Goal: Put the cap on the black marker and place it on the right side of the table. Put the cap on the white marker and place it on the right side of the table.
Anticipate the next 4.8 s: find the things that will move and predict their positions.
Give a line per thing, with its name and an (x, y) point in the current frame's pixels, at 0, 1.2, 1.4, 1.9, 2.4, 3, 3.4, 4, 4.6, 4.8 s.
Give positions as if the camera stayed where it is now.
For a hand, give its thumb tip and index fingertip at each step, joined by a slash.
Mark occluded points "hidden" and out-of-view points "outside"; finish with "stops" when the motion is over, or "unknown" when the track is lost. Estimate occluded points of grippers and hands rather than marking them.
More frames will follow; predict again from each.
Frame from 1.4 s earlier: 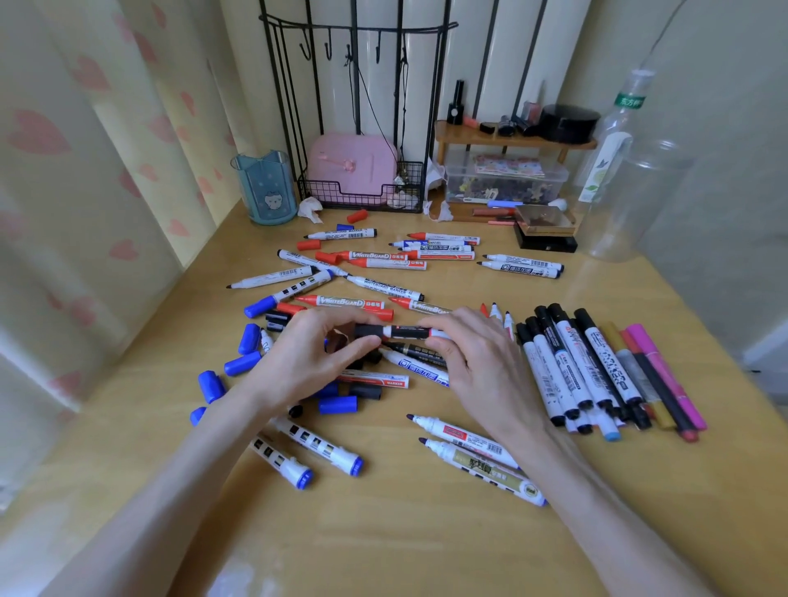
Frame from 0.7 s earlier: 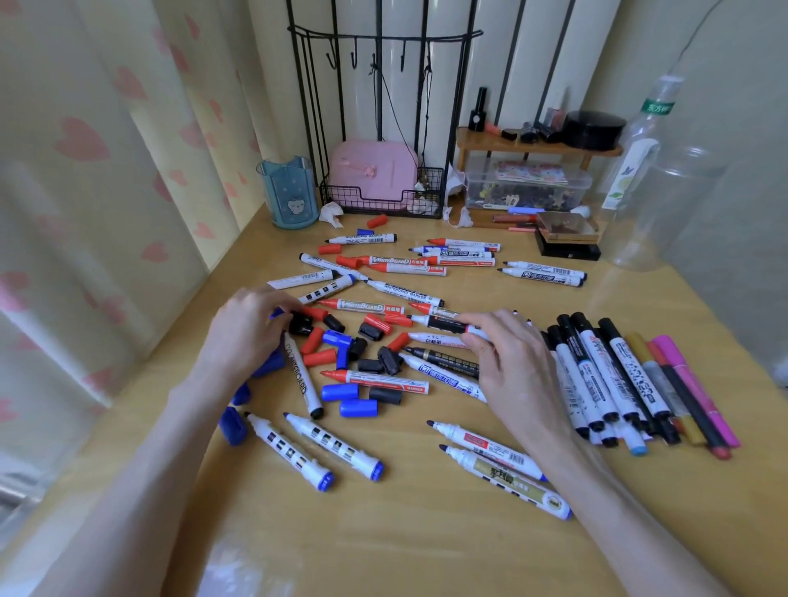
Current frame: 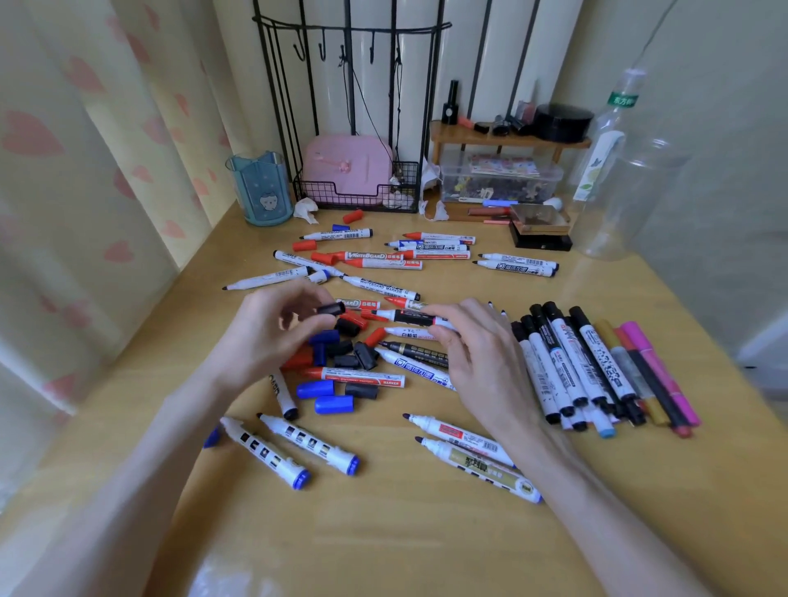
black marker: (421, 319) (410, 332) (421, 332) (565, 311) (636, 357) (627, 333) hidden hidden (635, 370) (635, 370)
white marker with black print: (515, 267) (515, 267) (515, 267) (515, 267) (515, 267) (515, 267) (515, 267) (489, 273) (436, 297) (450, 324)
slim black cap: (330, 309) (371, 329) (372, 322) (546, 287) (619, 321) hidden hidden hidden (603, 324) (603, 324)
left hand: (330, 319)/(330, 309) (374, 331)/(384, 316) (378, 327)/(388, 315) (425, 322)/(441, 303) (452, 333)/(473, 322) (490, 342)/(499, 324) (441, 331)/(446, 313) (387, 305)/(393, 292) (323, 314)/(331, 297) (323, 323)/(328, 307)
right hand: (441, 328)/(428, 310) (437, 342)/(420, 319) (417, 339)/(416, 322) (544, 300)/(551, 304) (615, 335)/(620, 342) (584, 314)/(586, 307) (511, 276)/(515, 258) (497, 273)/(494, 265) (430, 303)/(433, 294) (440, 323)/(441, 319)

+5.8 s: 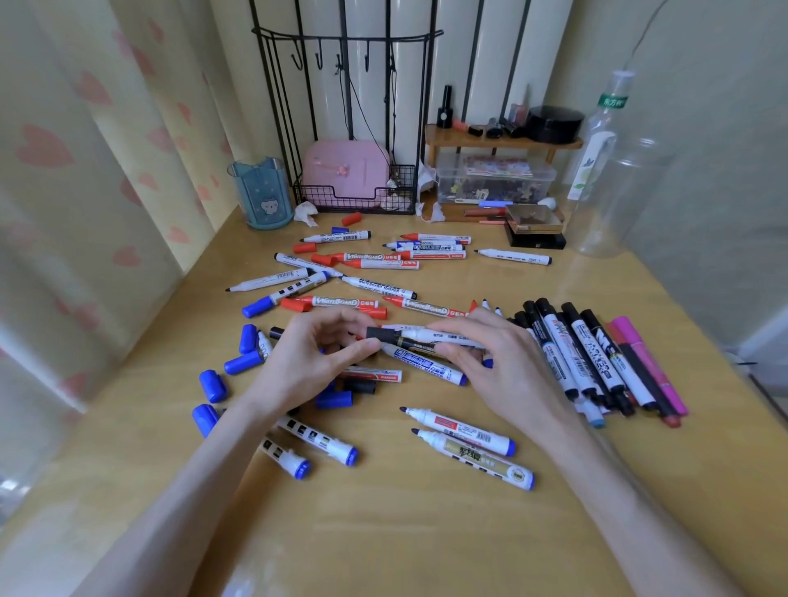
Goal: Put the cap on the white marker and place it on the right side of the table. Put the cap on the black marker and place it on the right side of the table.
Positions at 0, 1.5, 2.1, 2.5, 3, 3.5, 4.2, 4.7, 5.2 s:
white marker with black print: (437, 337) (594, 333) hidden hidden hidden hidden hidden hidden hidden
white whiteboard marker: (513, 256) (513, 256) (513, 256) (513, 256) (499, 247) (423, 299) (423, 322) stops
black cap: (383, 335) (589, 315) hidden hidden hidden hidden hidden hidden hidden
black cap: hidden hidden hidden hidden hidden (332, 342) (360, 325) (364, 327) (351, 313)
left hand: (376, 345)/(375, 329) (431, 338)/(440, 317) (418, 326)/(423, 305) (401, 305)/(404, 285) (358, 297)/(363, 278) (341, 345)/(340, 337) (355, 319)/(358, 323) (370, 329)/(370, 324) (360, 319)/(360, 312)
right hand: (441, 345)/(430, 324) (575, 322)/(590, 326) (480, 289)/(491, 271) (476, 274)/(489, 240) (489, 261)/(492, 254) (418, 315)/(421, 305) (424, 335)/(414, 319) (425, 334)/(416, 317) (428, 331)/(421, 309)

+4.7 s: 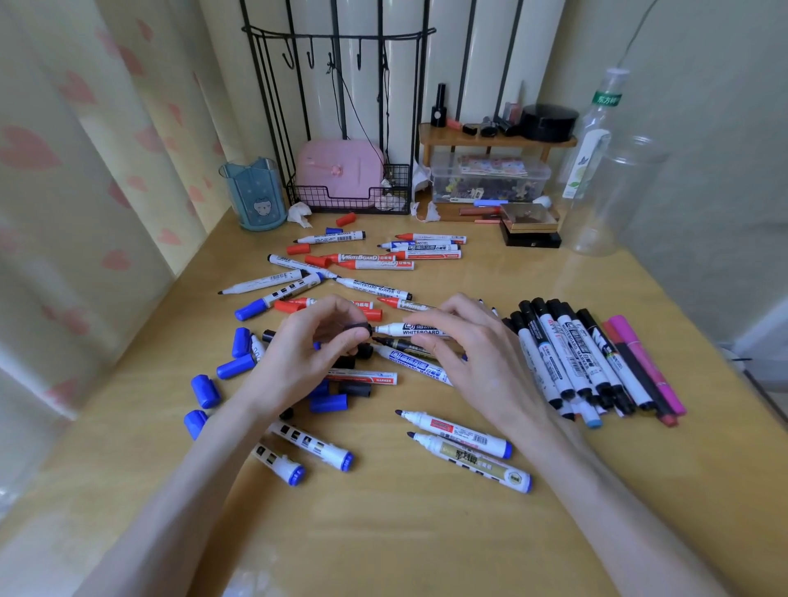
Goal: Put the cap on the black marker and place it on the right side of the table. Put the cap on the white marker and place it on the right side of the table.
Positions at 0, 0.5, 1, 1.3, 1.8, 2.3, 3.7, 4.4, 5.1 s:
white whiteboard marker: (416, 330) (414, 326) (422, 319) (421, 329) (412, 336) (430, 344) (662, 349) hidden hidden
black cap: (358, 330) (345, 316) (362, 318) (370, 326) (373, 333) (381, 336) (591, 312) hidden hidden
left hand: (364, 332)/(364, 326) (355, 322)/(355, 314) (361, 326)/(355, 314) (367, 332)/(365, 322) (377, 339)/(385, 322) (386, 341)/(393, 323) (494, 337)/(504, 319) (335, 306)/(340, 285) (319, 309)/(325, 288)
right hand: (420, 336)/(411, 319) (423, 332)/(416, 311) (433, 324)/(425, 303) (423, 335)/(414, 311) (415, 339)/(413, 322) (410, 346)/(416, 332) (599, 312)/(595, 314) (400, 269)/(399, 263) (420, 241)/(419, 238)

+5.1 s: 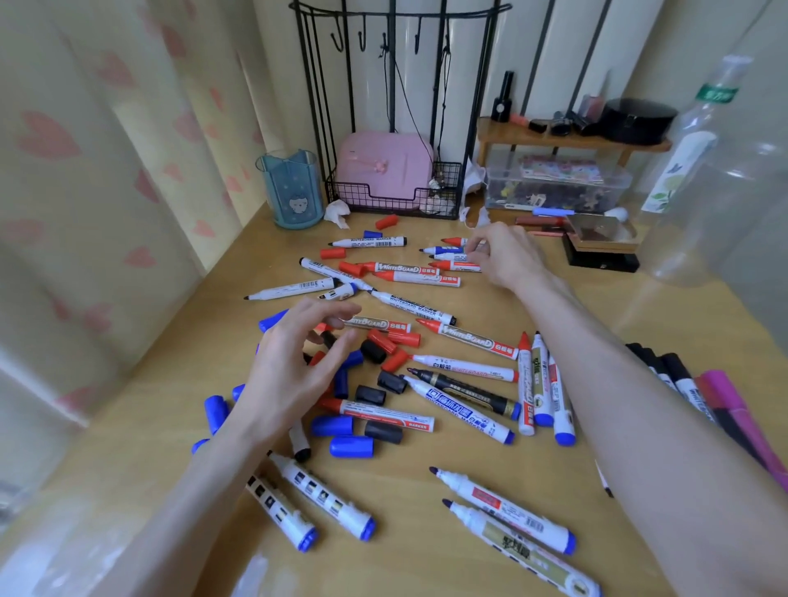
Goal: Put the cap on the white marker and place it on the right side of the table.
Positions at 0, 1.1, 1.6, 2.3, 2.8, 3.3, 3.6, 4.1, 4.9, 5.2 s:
white marker with black lettering: (453, 257) (455, 253) (442, 316) (477, 368) (470, 380) (457, 387) (457, 389) (614, 379) (774, 438) (778, 437)
dark gray cap: (392, 382) (392, 382) (391, 381) (402, 376) (420, 379) (415, 382) (415, 378) (575, 332) hidden hidden
left hand: (349, 334)/(358, 310) (326, 329)/(335, 306) (386, 381)/(389, 360) (391, 376)/(403, 368) (408, 381)/(420, 375) (419, 388)/(424, 370) (420, 389)/(428, 372) (465, 395)/(471, 356) (631, 429)/(622, 385) (625, 426)/(615, 384)
right hand: (469, 254)/(467, 250) (468, 248)/(466, 249) (467, 315)/(460, 311) (508, 385)/(503, 367) (493, 392)/(481, 379) (474, 395)/(467, 371) (470, 396)/(465, 377) (606, 382)/(609, 375) (748, 403)/(733, 406) (754, 398)/(735, 404)

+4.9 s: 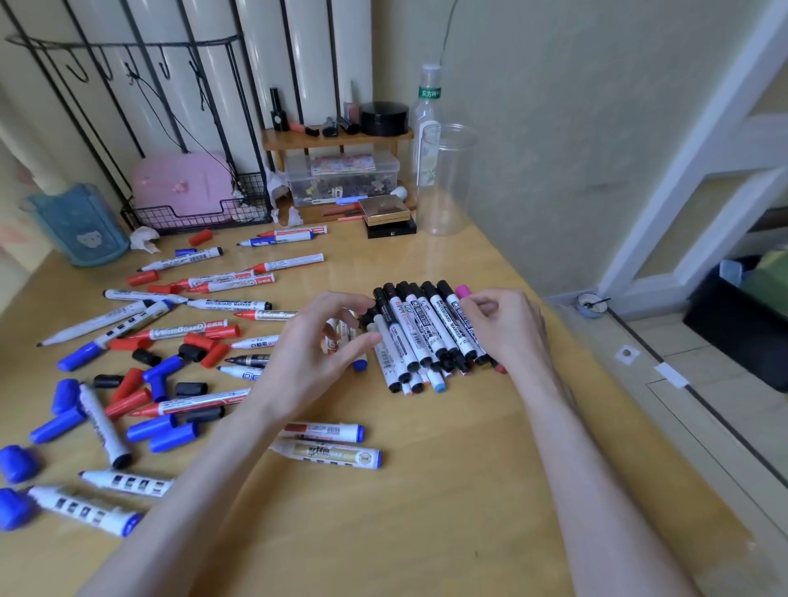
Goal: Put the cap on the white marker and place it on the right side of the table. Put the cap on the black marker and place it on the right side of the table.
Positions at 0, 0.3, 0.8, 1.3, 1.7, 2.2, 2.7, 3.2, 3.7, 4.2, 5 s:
white marker with black lettering: (483, 315) (484, 313) (466, 323) stops
white marker with black label: (182, 260) (182, 260) (182, 260) (182, 260) (182, 260) (182, 260) (174, 262) (175, 246) (229, 302) (255, 344) (252, 357)
narrow black cap: (108, 380) (108, 380) (108, 380) hidden hidden hidden hidden hidden (149, 354) (160, 358) (192, 367)
left hand: (378, 335)/(371, 308) (367, 333)/(362, 308) (248, 334)/(249, 313) (128, 334)/(130, 315) (90, 336)/(99, 316) (93, 351)/(100, 328) (108, 350)/(105, 330) (114, 363)/(146, 345) (144, 352)/(148, 336) (175, 366)/(171, 357) (198, 368)/(205, 349)
right hand: (466, 298)/(463, 303) (469, 293)/(463, 302) (342, 318)/(339, 314) (272, 310)/(267, 302) (247, 319)/(238, 309) (163, 266)/(165, 248) (171, 268)/(169, 250) (177, 247)/(177, 238) (232, 303)/(230, 296) (259, 347)/(253, 336) (258, 359)/(252, 344)

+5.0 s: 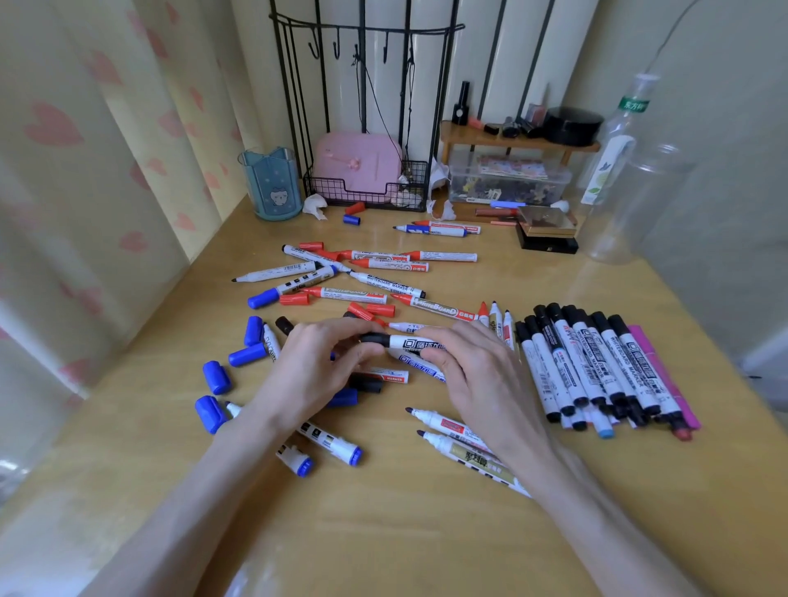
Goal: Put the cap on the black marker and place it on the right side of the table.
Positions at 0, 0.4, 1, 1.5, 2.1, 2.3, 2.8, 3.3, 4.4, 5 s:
white marker with black label: (416, 343) (417, 337) (452, 325) (447, 329) (435, 330) (430, 336) (425, 344) (424, 344) (620, 324) (677, 363)
narrow black cap: (374, 340) (372, 333) (320, 333) hidden hidden hidden hidden hidden (318, 338) (318, 338)
black cap: (353, 356) (353, 356) (353, 356) (352, 356) (360, 329) (375, 339) (382, 343) (386, 339) (600, 298) (656, 334)
left hand: (378, 342)/(384, 325) (373, 334)/(378, 325) (320, 335)/(330, 323) (350, 355)/(362, 343) (356, 332)/(360, 326) (373, 343)/(380, 328) (386, 348)/(391, 338) (385, 340)/(396, 329) (501, 332)/(506, 315) (598, 361)/(595, 339)
right hand: (431, 349)/(426, 333) (446, 344)/(431, 322) (462, 333)/(458, 318) (457, 338)/(453, 322) (458, 337)/(448, 324) (452, 343)/(439, 329) (446, 348)/(432, 334) (441, 349)/(430, 332) (613, 324)/(622, 329) (668, 351)/(674, 356)

